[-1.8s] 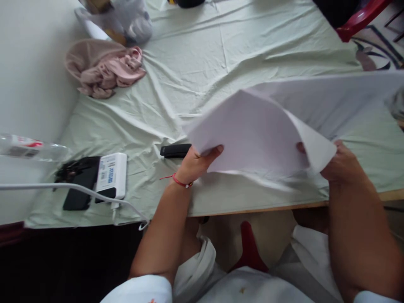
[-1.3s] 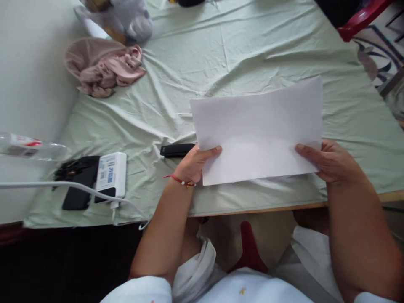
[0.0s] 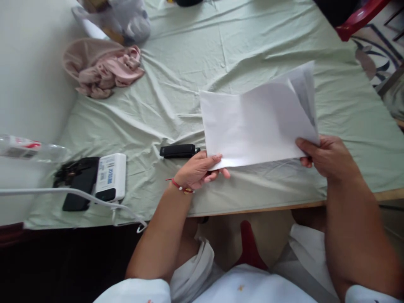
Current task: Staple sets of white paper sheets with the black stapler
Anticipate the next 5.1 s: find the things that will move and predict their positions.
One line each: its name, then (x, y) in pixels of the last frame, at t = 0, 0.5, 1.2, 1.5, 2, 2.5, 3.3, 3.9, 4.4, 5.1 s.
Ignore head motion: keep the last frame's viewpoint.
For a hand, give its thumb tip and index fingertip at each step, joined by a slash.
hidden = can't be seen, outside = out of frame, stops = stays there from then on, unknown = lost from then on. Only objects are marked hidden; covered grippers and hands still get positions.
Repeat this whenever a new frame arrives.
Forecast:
stack of white paper sheets: (260, 125) (268, 115) (272, 106) (262, 116) (247, 126) (248, 120) (245, 122) (261, 102) (257, 105) (263, 104)
black stapler: (179, 151) (179, 151) (179, 151) (179, 151) (180, 151) (181, 152) (183, 154) (158, 151) stops
left hand: (229, 154)/(222, 170) (234, 158)/(222, 171) (201, 141)/(197, 152) (167, 139)/(171, 141) (180, 144)/(186, 141) (188, 146)/(191, 146) (192, 148)/(197, 149) (173, 127)/(169, 124) (204, 132)/(194, 137) (195, 123)/(186, 146)
right hand: (290, 142)/(301, 150) (302, 138)/(311, 138) (297, 138)/(310, 137) (289, 141)/(300, 140) (272, 143)/(285, 146) (269, 141)/(282, 144) (267, 138)/(281, 143) (284, 135)/(297, 135) (290, 134)/(301, 140) (293, 130)/(305, 136)

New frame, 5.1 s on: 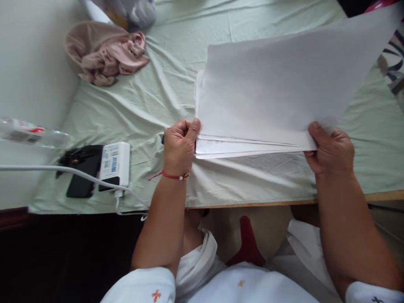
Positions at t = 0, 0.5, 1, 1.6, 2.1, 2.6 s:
stack of white paper sheets: (275, 94) (270, 98) (278, 85) (275, 89) stops
left hand: (203, 113)/(192, 136) (200, 114)/(185, 138) (204, 121)/(197, 131) (194, 110)/(190, 134) (206, 121)/(195, 139) (192, 110)/(198, 129)

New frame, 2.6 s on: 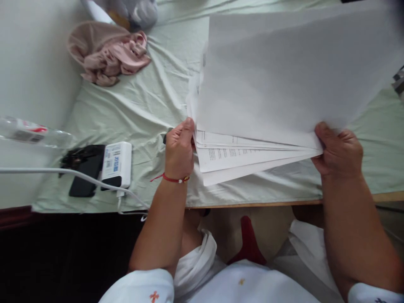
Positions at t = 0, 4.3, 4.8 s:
stack of white paper sheets: (278, 88) (269, 119) (262, 120)
left hand: (193, 110)/(199, 129) (225, 143)/(222, 136) (224, 136)/(222, 136)
right hand: (313, 122)/(318, 124) (294, 148)/(308, 139) (302, 133)/(300, 140)

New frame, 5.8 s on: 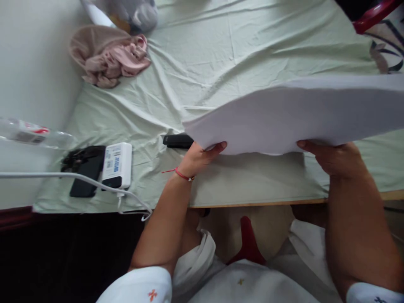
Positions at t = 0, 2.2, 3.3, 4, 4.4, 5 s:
stack of white paper sheets: (278, 120) (264, 114) (254, 119) (253, 117) (259, 114) (263, 116)
black stapler: (179, 141) (179, 141) (185, 143) (187, 146) (180, 138) (175, 140)
left hand: (229, 144)/(225, 138) (162, 129)/(171, 127) (189, 138)/(196, 134) (194, 141)/(202, 140) (181, 134)/(178, 126) (219, 130)/(208, 138)
right hand: (295, 143)/(312, 133) (291, 137)/(302, 140) (278, 138)/(284, 138) (275, 135)/(283, 136) (281, 137)/(290, 133) (296, 134)/(304, 130)

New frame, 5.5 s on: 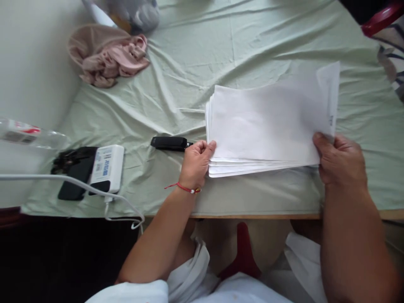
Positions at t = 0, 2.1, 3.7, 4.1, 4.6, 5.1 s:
stack of white paper sheets: (268, 126) (270, 132) (275, 137) (269, 130) (271, 137) (262, 129)
left hand: (223, 140)/(209, 153) (225, 139)/(218, 145) unknown

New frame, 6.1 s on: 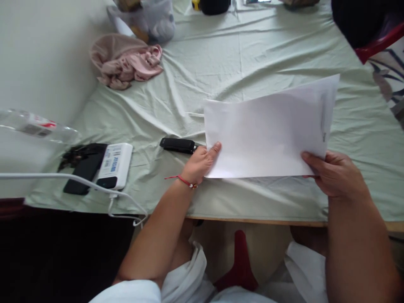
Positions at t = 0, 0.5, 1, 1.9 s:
stack of white paper sheets: (267, 135) (260, 135) (248, 140) (253, 131)
left hand: (225, 141)/(226, 153) (172, 129)/(179, 131) (180, 139)/(190, 135) (193, 145)/(198, 140)
right hand: (296, 157)/(300, 155) (286, 158)/(293, 153) (274, 157)/(279, 157) (277, 153)/(283, 150)

